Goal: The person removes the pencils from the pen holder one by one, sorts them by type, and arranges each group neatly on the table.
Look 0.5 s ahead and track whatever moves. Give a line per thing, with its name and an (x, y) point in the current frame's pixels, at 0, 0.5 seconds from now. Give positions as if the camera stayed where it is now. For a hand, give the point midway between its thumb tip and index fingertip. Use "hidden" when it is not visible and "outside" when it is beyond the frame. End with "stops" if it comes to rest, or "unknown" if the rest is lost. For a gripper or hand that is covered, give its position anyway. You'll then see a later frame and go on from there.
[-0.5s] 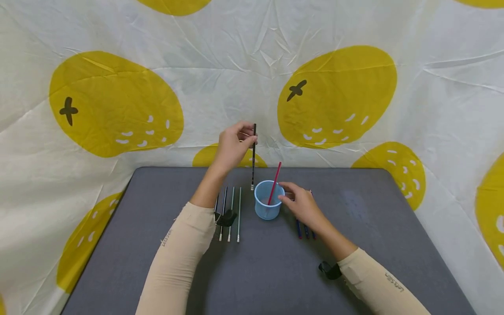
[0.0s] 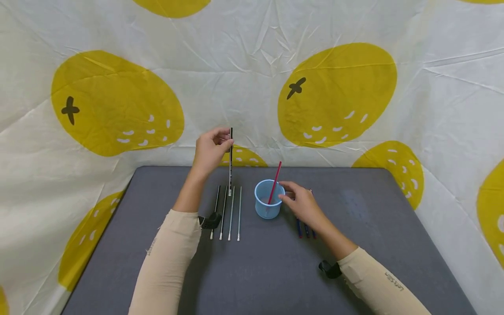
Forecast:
black pencil: (231, 162) (209, 181)
left hand: (237, 136) (216, 157)

